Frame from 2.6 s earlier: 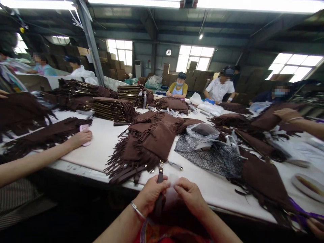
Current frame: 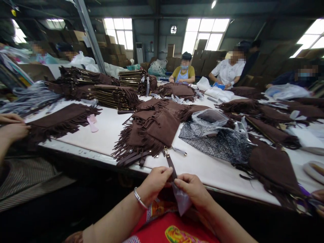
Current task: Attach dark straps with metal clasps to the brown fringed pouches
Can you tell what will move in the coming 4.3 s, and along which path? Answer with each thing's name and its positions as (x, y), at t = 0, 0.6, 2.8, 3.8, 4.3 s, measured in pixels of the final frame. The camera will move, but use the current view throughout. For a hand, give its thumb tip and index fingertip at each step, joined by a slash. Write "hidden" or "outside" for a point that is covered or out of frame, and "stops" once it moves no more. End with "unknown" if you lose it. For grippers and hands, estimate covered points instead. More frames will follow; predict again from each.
dark strap with metal clasp: (173, 171) (172, 171) (168, 170) (166, 174) (169, 173)
clear plastic sleeve: (182, 198) (183, 197) (179, 188) (174, 193) (178, 188)
left hand: (174, 168)/(173, 175) (170, 148)/(169, 147) (176, 171)/(175, 171) (168, 163)/(167, 168) (166, 160)/(165, 161)
right hand: (175, 182)/(176, 187) (177, 179)/(177, 180) unknown

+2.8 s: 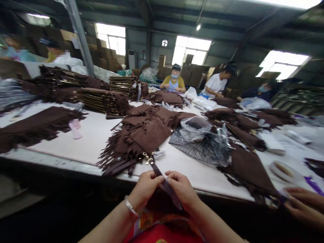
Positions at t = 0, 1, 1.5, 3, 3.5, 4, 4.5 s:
dark strap with metal clasp: (160, 175) (158, 179) (162, 179) (157, 178) (157, 172) (141, 186) (145, 186)
clear plastic sleeve: (171, 193) (166, 198) (170, 193) (162, 190) (159, 186) (137, 193) (141, 193)
left hand: (168, 176)/(167, 176) (161, 168)/(159, 173) (159, 166)/(158, 167) (152, 164)/(153, 166) (157, 170)/(154, 170) (152, 171)/(153, 173) (153, 174)/(158, 176)

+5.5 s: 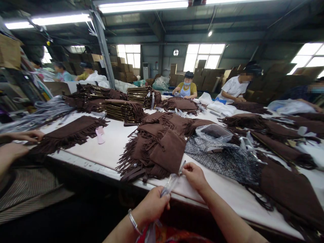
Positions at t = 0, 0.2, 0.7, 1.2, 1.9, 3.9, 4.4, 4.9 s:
dark strap with metal clasp: (165, 193) (168, 194) (163, 206) (165, 207) (164, 210) hidden hidden hidden
clear plastic sleeve: (164, 195) (168, 195) (162, 209) (165, 209) (162, 213) hidden hidden hidden
left hand: (170, 196)/(169, 201) (170, 199)/(170, 199) (168, 205)/(169, 210) (170, 209)/(172, 210) (170, 190)/(171, 204) unknown
right hand: (182, 171)/(182, 171) (177, 174)/(178, 176) (176, 172)/(177, 173) (169, 186)/(172, 199) (170, 188)/(173, 199) (271, 150)/(266, 153) (263, 159)/(261, 160) (254, 168)/(250, 166)

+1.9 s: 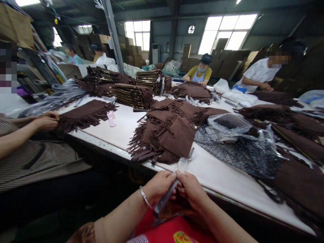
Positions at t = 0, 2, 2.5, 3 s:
right hand: (178, 171)/(180, 181) (299, 144)/(292, 146) (286, 153)/(282, 154) (274, 162)/(268, 159)

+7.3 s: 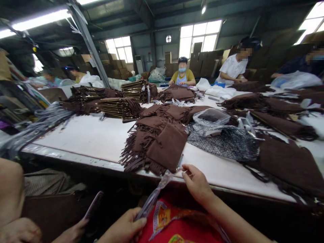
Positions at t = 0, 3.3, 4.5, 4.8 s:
brown fringed pouch: hidden (152, 135) (156, 145) (155, 143)
dark strap with metal clasp: hidden (167, 143) (167, 143) (183, 161)
left hand: (150, 221)/(148, 225) (161, 121)/(162, 121) (167, 166)/(168, 155) (155, 163)/(165, 159)
right hand: (182, 175)/(179, 168) (203, 141)/(200, 142) (191, 159)/(185, 153) (191, 163)/(188, 164)

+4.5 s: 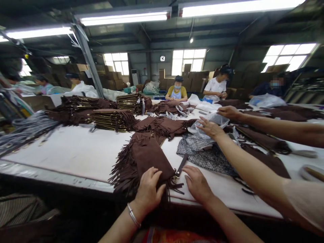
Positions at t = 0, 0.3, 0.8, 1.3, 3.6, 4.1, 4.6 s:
dark strap with metal clasp: (182, 165) (180, 179) (183, 196) (169, 192) hidden hidden hidden
left hand: (163, 185)/(164, 173) (151, 182)/(161, 176) (175, 194)/(176, 194) (169, 176)/(170, 180) unknown
right hand: (187, 177)/(181, 170) (187, 181)/(184, 182) (182, 195)/(181, 198) (179, 227)/(186, 231) unknown

